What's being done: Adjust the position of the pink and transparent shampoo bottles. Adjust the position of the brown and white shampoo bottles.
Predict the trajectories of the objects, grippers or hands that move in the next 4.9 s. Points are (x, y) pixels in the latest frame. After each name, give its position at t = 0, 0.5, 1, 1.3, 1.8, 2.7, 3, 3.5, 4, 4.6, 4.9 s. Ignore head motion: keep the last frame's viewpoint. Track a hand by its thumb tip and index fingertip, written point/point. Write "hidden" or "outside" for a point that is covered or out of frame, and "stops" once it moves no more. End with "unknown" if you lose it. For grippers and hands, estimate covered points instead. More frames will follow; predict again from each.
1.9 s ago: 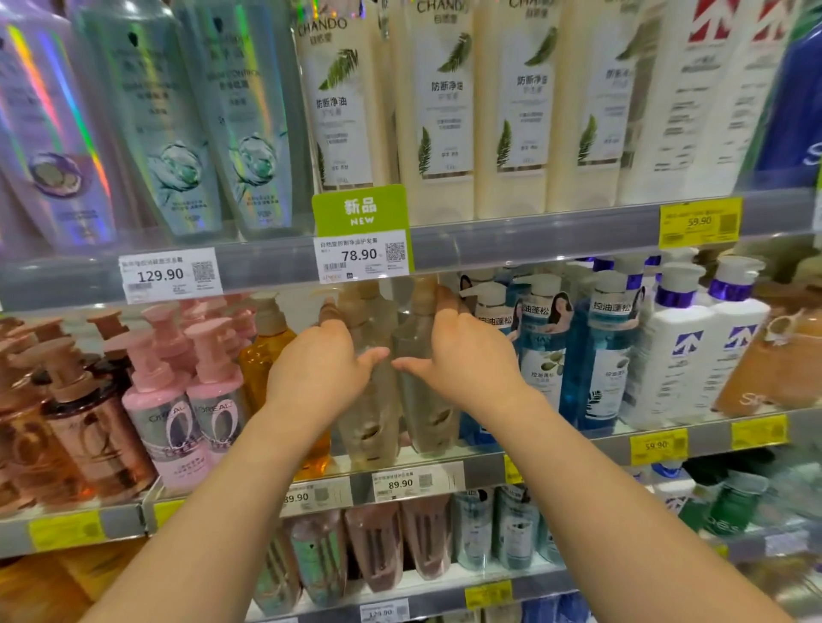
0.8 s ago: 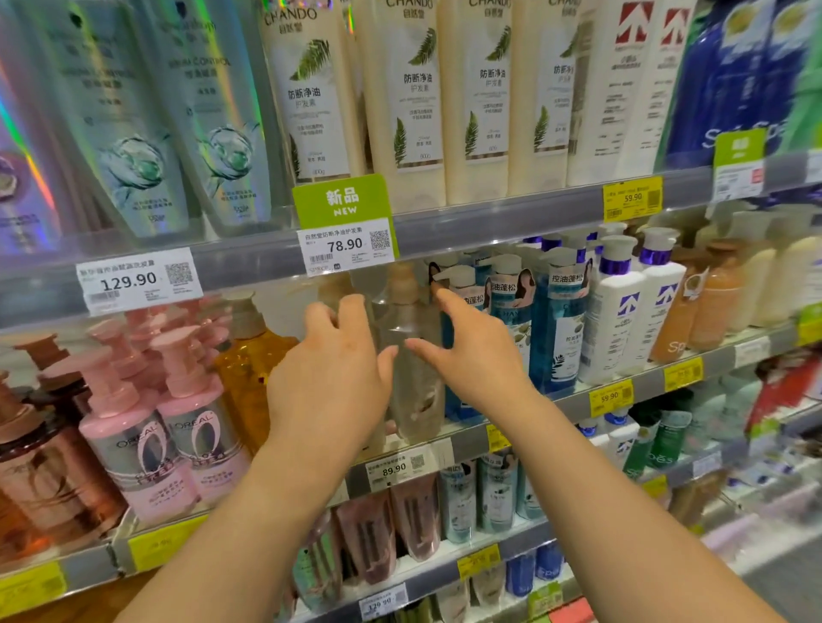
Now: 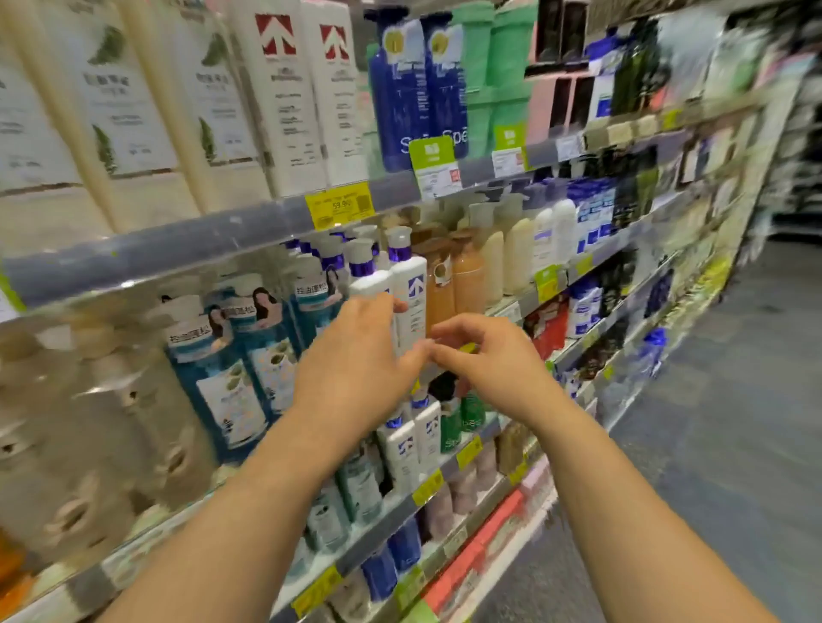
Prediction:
left hand: (435, 334)/(404, 298) (554, 308)/(522, 283) (498, 275)/(483, 258) (479, 244)/(468, 226) (480, 235)/(466, 215) (470, 239)/(456, 233) (479, 237)/(471, 246) (474, 229)/(464, 235) (481, 234)/(463, 236) (483, 233)/(467, 226) (480, 236)/(464, 229)
right hand: (425, 342)/(426, 332) (555, 324)/(555, 316) (542, 306)/(542, 299) (496, 252)/(495, 221) (471, 266)/(455, 228) (494, 255)/(482, 236) (492, 264)/(483, 259) (492, 264)/(484, 261) (491, 255)/(492, 251) (478, 250)/(475, 247) (477, 261)/(477, 255)

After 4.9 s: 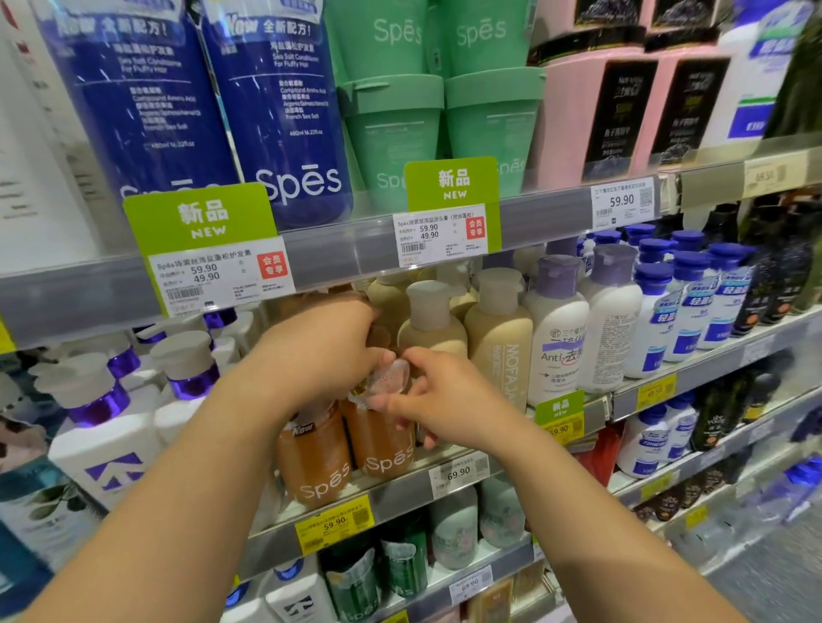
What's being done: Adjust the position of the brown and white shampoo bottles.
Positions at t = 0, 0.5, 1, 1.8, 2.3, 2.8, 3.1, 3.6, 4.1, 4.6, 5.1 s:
left hand: (392, 350)/(380, 327) (477, 352)/(466, 321) (611, 318)/(595, 295) (657, 264)/(616, 247) (637, 264)/(609, 255) (627, 265)/(604, 253) (627, 267)/(605, 241) (638, 267)/(610, 237) (649, 269)/(610, 231) (643, 270)/(603, 238) (595, 272)/(577, 270)
right hand: (369, 398)/(388, 378) (463, 361)/(462, 360) (642, 289)/(657, 264) (626, 308)/(621, 286) (626, 316)/(612, 269) (609, 317)/(613, 272) (619, 309)/(612, 260) (627, 306)/(614, 278) (634, 304)/(624, 276) (622, 310)/(615, 285) (645, 286)/(636, 267)

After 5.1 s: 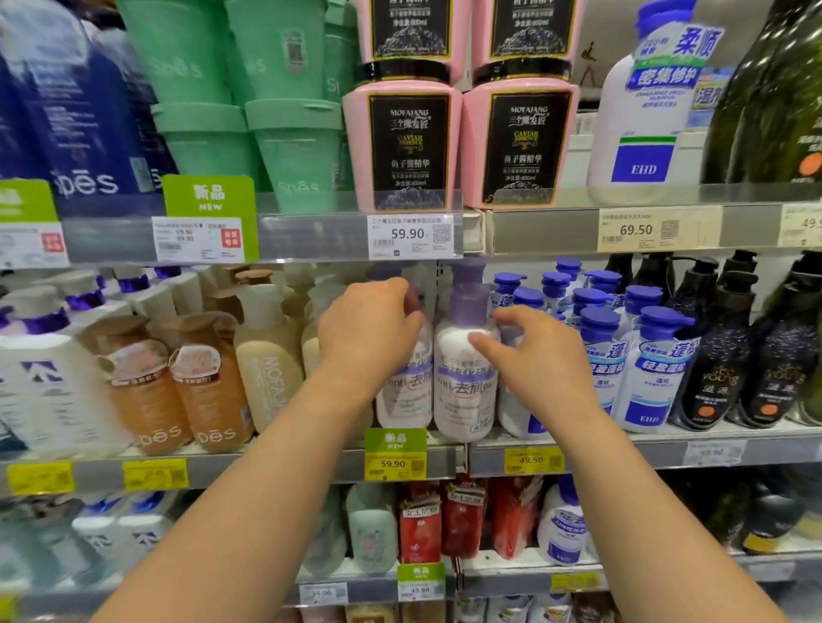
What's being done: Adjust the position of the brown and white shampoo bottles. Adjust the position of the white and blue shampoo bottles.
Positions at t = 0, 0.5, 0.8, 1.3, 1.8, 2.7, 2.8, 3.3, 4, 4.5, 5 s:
white bottle with lilac pump: (406, 372) (402, 370) (405, 370) (406, 367) (400, 346) (400, 346) (400, 346) (400, 346) (400, 346) (400, 346) hidden
left hand: (420, 305)/(408, 300) (439, 355)/(399, 345) (428, 353)/(386, 296) (421, 355)/(379, 263) (301, 338)/(233, 315) (283, 341)/(239, 304) (284, 341)/(240, 303) (144, 327)/(124, 315) (138, 330)/(108, 339) (12, 343)/(32, 345) outside
right hand: (474, 330)/(492, 311) (424, 353)/(476, 319) (445, 359)/(483, 321) (457, 340)/(499, 313) (311, 331)/(349, 303) (304, 345)/(338, 336) (301, 336)/(340, 329) (164, 344)/(183, 321) (178, 326)/(188, 310) (42, 345)/(67, 332) outside

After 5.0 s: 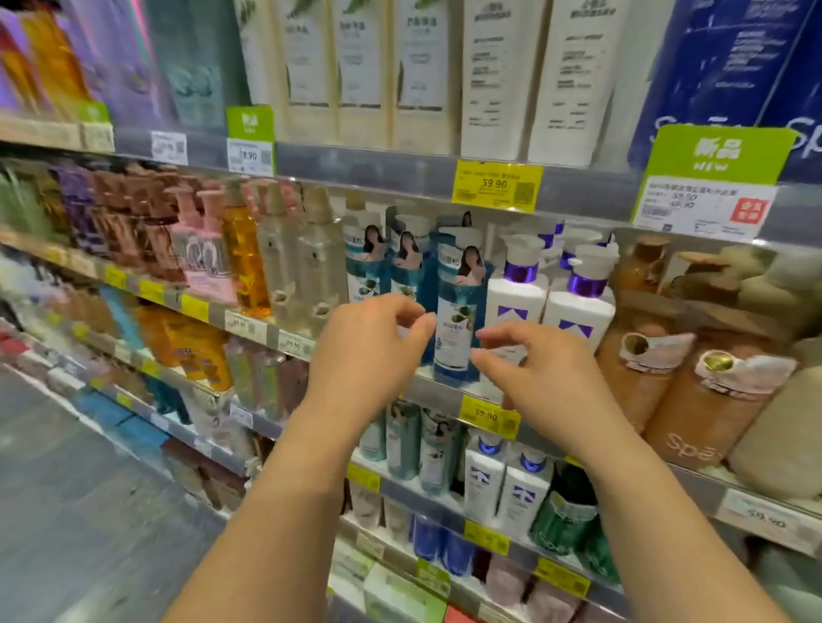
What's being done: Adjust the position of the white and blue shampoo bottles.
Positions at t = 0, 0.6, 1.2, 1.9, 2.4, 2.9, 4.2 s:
left hand: (432, 309)/(428, 313) (358, 239)/(351, 198) (365, 228)/(359, 217) (300, 242)/(304, 227) (208, 241)/(216, 236) (153, 257)/(165, 252) (53, 225)/(66, 223)
right hand: (471, 345)/(471, 328) (385, 240)/(411, 246) (412, 233)/(417, 235) (331, 224)/(334, 222) (219, 250)/(208, 250) (157, 255)/(152, 256) (75, 235)/(72, 235)

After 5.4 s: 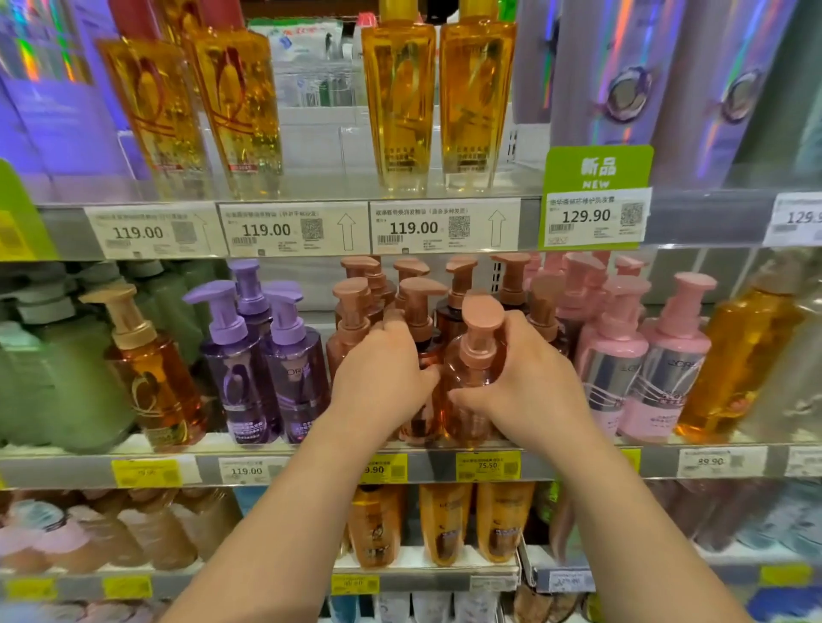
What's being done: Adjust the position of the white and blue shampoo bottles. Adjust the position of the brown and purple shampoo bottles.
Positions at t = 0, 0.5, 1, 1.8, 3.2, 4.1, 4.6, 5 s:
amber-pink pump bottle: (473, 379) (537, 397) (461, 387) (418, 369) (326, 380) stops
dark brown pump bottle with copper label: (421, 372) (489, 374) (486, 406) (486, 406) hidden hidden hidden hidden
left hand: (437, 359)/(400, 325) (501, 353)/(462, 333) (406, 354)/(394, 324) (270, 382)/(252, 376) outside (37, 412)/(28, 394) (55, 401)/(5, 404) (55, 400)/outside
right hand: (447, 393)/(480, 337) (517, 406)/(554, 324) (437, 393)/(472, 312) (385, 366)/(427, 344) outside (43, 391)/(106, 336) (64, 394)/(99, 350) (64, 395)/(113, 343)

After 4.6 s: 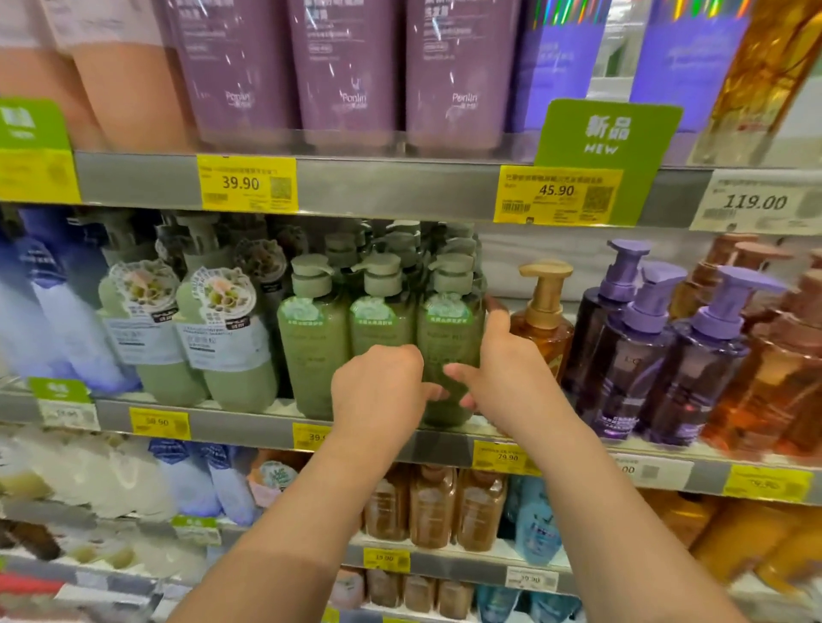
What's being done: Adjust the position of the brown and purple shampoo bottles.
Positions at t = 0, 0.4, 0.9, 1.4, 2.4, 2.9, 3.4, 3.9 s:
left hand: (444, 379)/(407, 377) (444, 377)/(406, 377) (462, 369)/(403, 383) (408, 308)/(359, 249) (410, 342)/(384, 250) (391, 343)/(371, 254) (295, 354)/(300, 320) (145, 373)/(162, 343)
right hand: (448, 372)/(479, 329) (450, 372)/(487, 323) (452, 344)/(483, 302) (412, 311)/(467, 296) (414, 325)/(460, 323) (435, 263)/(473, 267) (298, 284)/(298, 302) (170, 340)/(172, 356)

